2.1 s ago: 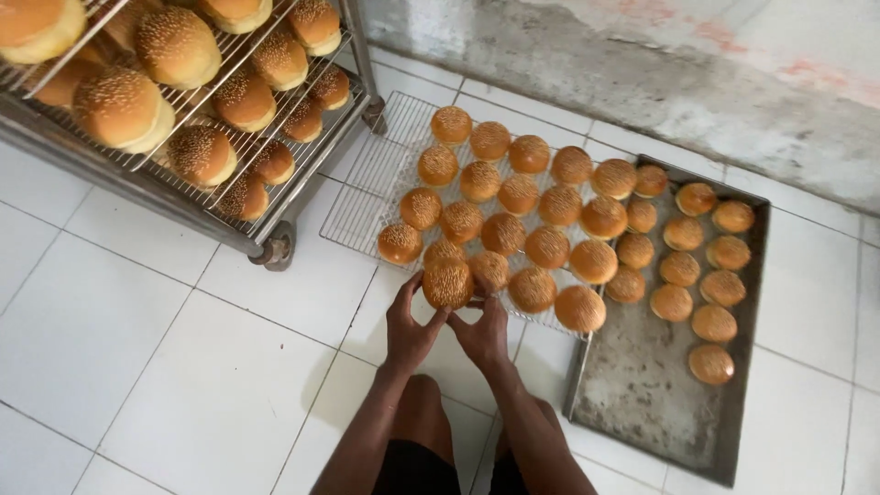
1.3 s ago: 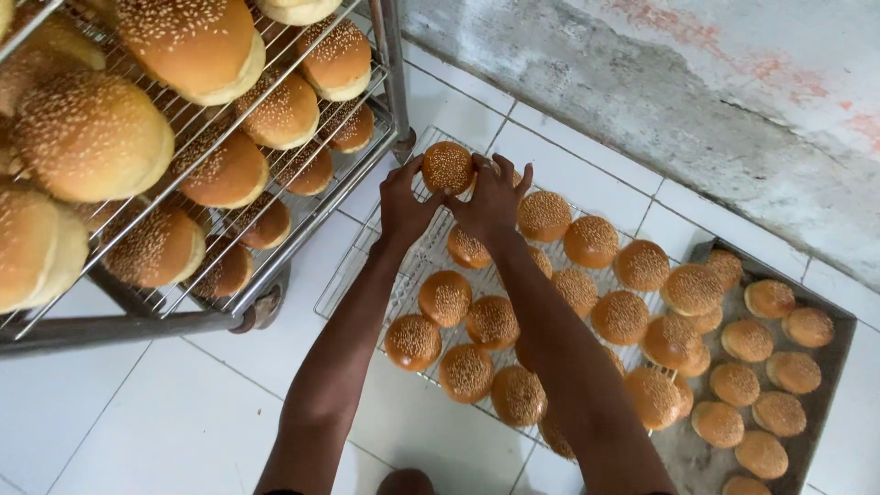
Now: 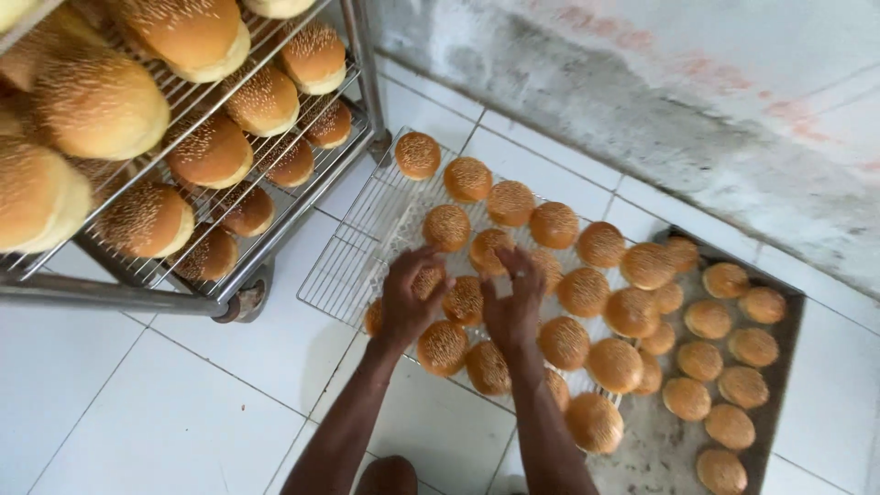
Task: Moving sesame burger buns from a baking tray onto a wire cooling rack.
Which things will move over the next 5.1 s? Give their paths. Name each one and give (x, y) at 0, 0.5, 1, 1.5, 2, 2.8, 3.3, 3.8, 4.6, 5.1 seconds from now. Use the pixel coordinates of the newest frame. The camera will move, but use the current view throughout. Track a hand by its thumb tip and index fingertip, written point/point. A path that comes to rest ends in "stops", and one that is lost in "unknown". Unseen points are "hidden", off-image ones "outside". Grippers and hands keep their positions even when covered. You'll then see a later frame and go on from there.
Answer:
sesame burger bun: (720, 472) (720, 472) (720, 472) (720, 472) (720, 472) (720, 472) (710, 469) (711, 469) outside outside
left hand: (454, 282)/(444, 259) (500, 422)/(480, 352) outside/(553, 486) outside outside outside/(690, 470) (685, 487)/(687, 438) (679, 482)/(683, 439) outside outside
right hand: (479, 277)/(496, 255) (502, 398)/(534, 363) outside/(598, 494) outside outside outside (689, 482)/(736, 486) (691, 476)/(739, 485) outside outside

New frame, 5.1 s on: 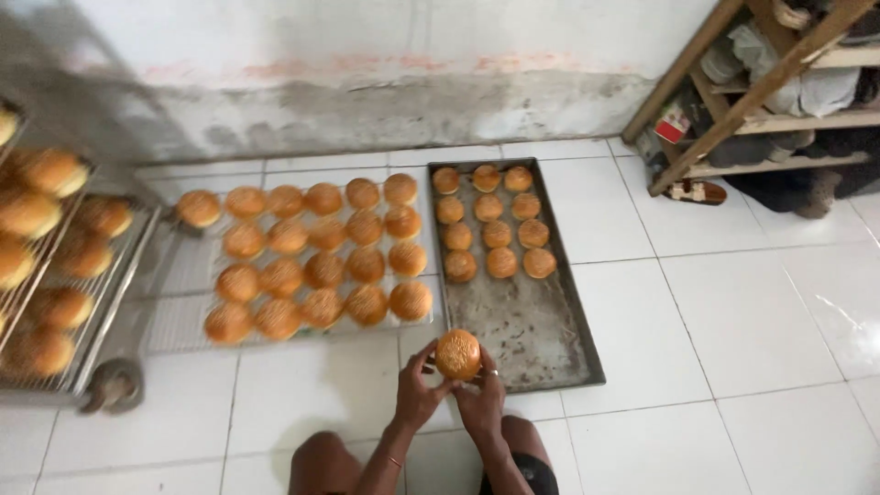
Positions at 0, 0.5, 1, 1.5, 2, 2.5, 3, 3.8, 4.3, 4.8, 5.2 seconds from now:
sesame burger bun: (458, 353) (352, 393) (284, 430) (238, 424) (190, 334) (165, 244) (172, 240) (174, 249) stops
left hand: (459, 381)/(435, 339) (359, 421)/(325, 382) (293, 460)/(252, 425) (252, 452)/(206, 426) (208, 351)/(167, 335) (185, 258)/(149, 246) (191, 257)/(153, 244) (174, 298)/(137, 286) (235, 378)/(194, 355) (263, 431)/(222, 399) (289, 454)/(252, 417)
right hand: (453, 381)/(479, 346) (350, 421)/(379, 369) (290, 454)/(312, 393) (254, 448)/(269, 385) (197, 360)/(212, 305) (167, 266)/(179, 223) (180, 260)/(187, 226) (206, 287)/(213, 248) (255, 376)/(273, 332) (246, 435)/(265, 387) (276, 456)/(299, 407)

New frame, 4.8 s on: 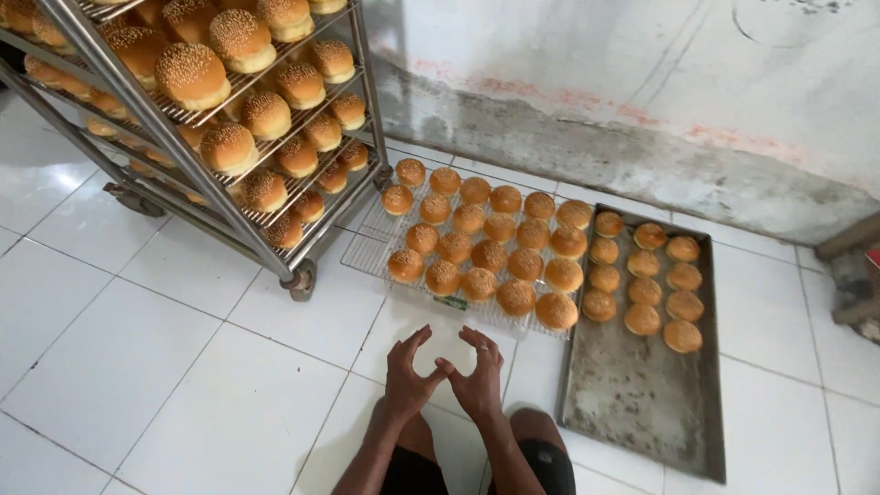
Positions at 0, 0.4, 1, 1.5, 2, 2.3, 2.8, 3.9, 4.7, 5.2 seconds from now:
sesame burger bun: (598, 305) (598, 305) (598, 305) (598, 305) (598, 305) (598, 305) (598, 305) (601, 309) (626, 318) (646, 348)
left hand: (449, 366)/(427, 328) (466, 394)/(443, 352) (561, 446)/(543, 397) (628, 485)/(612, 431) (633, 473)/(617, 425) (629, 439)/(610, 396) (619, 357)/(588, 329) (602, 338)/(579, 311) (636, 342)/(604, 305) (651, 372)/(626, 334)
right hand: (438, 362)/(461, 334) (455, 390)/(483, 361) (547, 440)/(586, 413) (612, 477)/(654, 455) (618, 467)/(655, 453) (618, 433)/(654, 419) (612, 358)/(633, 349) (613, 318)/(611, 311) (614, 341)/(639, 329) (628, 379)/(661, 359)

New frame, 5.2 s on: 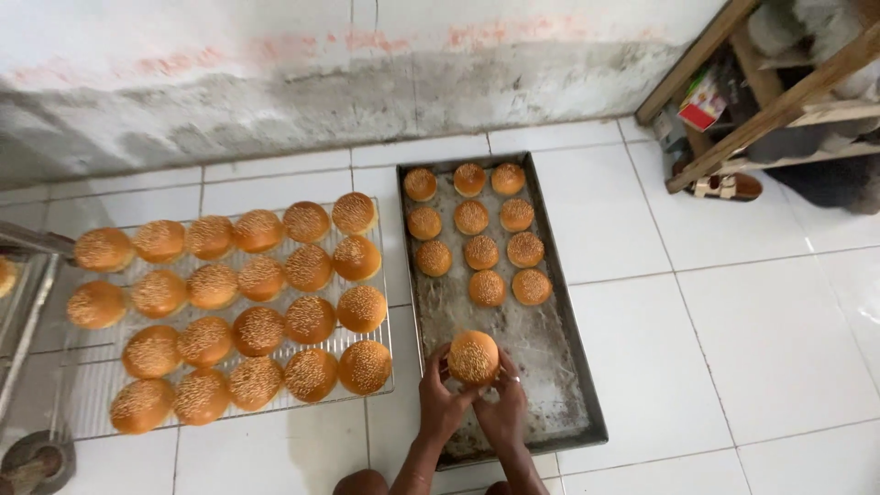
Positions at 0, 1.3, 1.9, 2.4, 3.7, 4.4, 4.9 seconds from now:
sesame burger bun: (473, 356) outside outside outside (71, 355) (94, 340) (105, 359)
left hand: (486, 383)/(450, 342) outside outside outside (91, 380)/(36, 358) (110, 365)/(53, 347) (90, 445)/(29, 425)
right hand: (471, 389)/(499, 349) outside outside outside (74, 394)/(76, 329) (94, 375)/(98, 316) (120, 422)/(122, 360)

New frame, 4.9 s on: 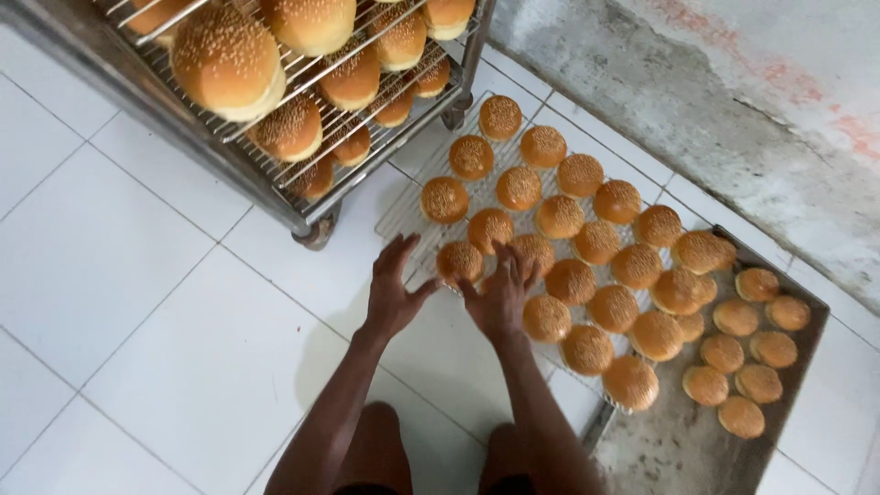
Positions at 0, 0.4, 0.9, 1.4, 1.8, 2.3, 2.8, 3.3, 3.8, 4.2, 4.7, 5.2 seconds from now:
sesame burger bun: (705, 385) (705, 385) (705, 385) (705, 385) (705, 385) (705, 385) (705, 385) (705, 385) (705, 385) (699, 383) (718, 401) (752, 464)
left hand: (441, 283)/(416, 235) (439, 404)/(414, 343) outside/(442, 484) outside outside outside outside (701, 460)/(699, 401) (659, 397)/(663, 360) (665, 394)/(669, 363) (696, 421)/(694, 377) (718, 484)/(716, 429)
right hand: (456, 280)/(495, 241) (464, 400)/(506, 362) outside outside outside outside outside (690, 441)/(728, 438) (666, 392)/(708, 394) (668, 386)/(710, 388) (673, 412)/(719, 408) (692, 466)/(754, 468)

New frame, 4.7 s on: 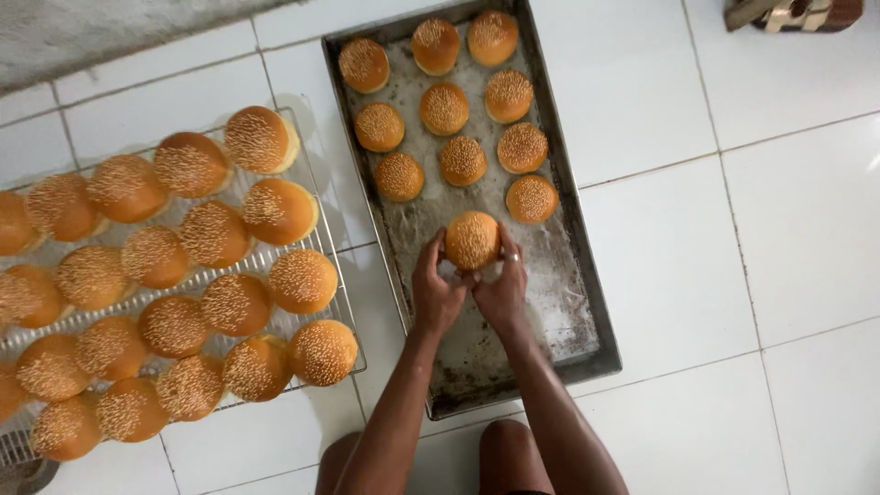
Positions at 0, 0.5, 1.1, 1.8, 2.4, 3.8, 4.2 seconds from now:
sesame burger bun: (472, 239) (467, 350) outside outside outside outside outside
left hand: (479, 270)/(444, 227) (476, 382)/(431, 330) outside outside outside (9, 473)/outside (11, 456)/outside
right hand: (466, 271)/(502, 224) (457, 371)/(507, 322) outside/(428, 472) outside outside (3, 493)/outside (2, 475)/outside

